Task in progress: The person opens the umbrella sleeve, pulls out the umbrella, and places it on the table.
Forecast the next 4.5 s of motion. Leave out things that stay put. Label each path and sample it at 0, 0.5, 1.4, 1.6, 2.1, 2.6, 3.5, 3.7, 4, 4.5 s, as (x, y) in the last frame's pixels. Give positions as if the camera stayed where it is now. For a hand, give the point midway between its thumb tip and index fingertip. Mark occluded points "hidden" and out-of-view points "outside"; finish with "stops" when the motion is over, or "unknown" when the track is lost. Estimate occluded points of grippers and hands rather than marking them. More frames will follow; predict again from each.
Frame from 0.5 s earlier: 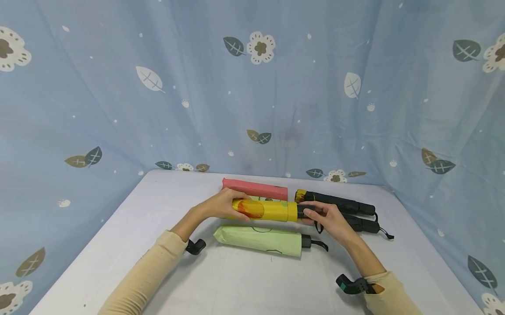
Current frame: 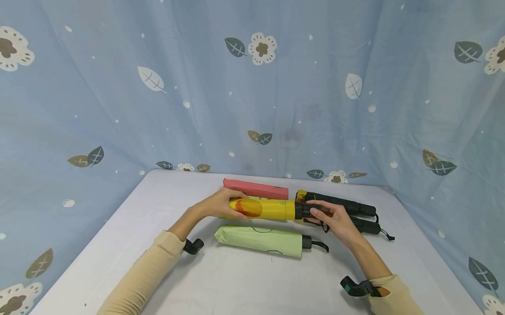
yellow umbrella sleeve: (262, 208) (261, 208) (259, 208) (260, 208) (258, 208) (260, 208) (251, 207) (250, 207) (249, 207) (246, 208)
black umbrella with red tip: (303, 211) (305, 210) (310, 212) (312, 213) (316, 214) (320, 215) (322, 213) (326, 214) (330, 216) (334, 219)
left hand: (246, 214) (245, 212) (242, 211) (243, 211) (240, 210) (239, 208) (231, 207) (228, 208) (228, 208) (225, 211)
right hand: (309, 208) (314, 208) (323, 209) (325, 209) (333, 211) (338, 211) (346, 212) (352, 213) (358, 215) (369, 219)

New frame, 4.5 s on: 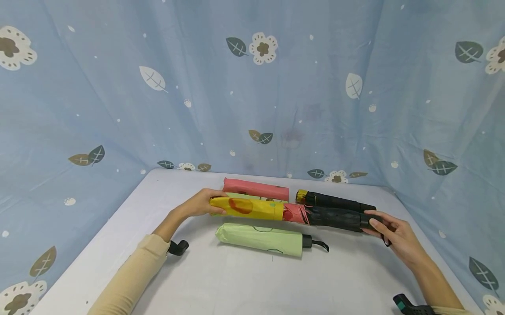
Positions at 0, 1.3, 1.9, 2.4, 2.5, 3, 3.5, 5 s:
yellow umbrella sleeve: (247, 207) (246, 216) stops
black umbrella with red tip: (335, 218) (337, 231) (336, 232) (337, 234) (331, 235) stops
left hand: (226, 210) (226, 209) (224, 206) (228, 209) (229, 211) (234, 220) (238, 228) (244, 242)
right hand: (370, 218) (376, 236) (376, 235) (376, 233) (376, 231) (358, 226) (343, 228) (320, 230)

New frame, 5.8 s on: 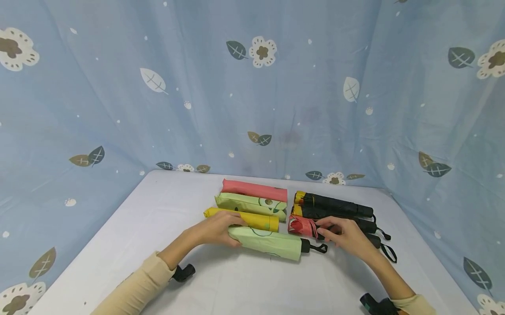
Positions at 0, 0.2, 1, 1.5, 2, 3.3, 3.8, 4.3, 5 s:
light green umbrella sleeve: (261, 242) (262, 241) (264, 232) (265, 235) (264, 236) (256, 239) (253, 240) stops
black umbrella with yellow tip: (305, 246) (305, 245) (312, 232) (311, 233) (309, 235) (312, 244) (318, 246) (333, 250) (340, 250)
right hand: (317, 230) (316, 231) (307, 234) (303, 238) (302, 239) (317, 242) (334, 245) (361, 250) (374, 253)

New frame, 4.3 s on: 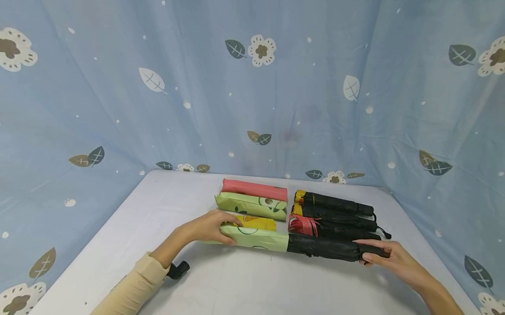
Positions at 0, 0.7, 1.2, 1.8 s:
right hand: (361, 249) (375, 252) (375, 251) (380, 255)

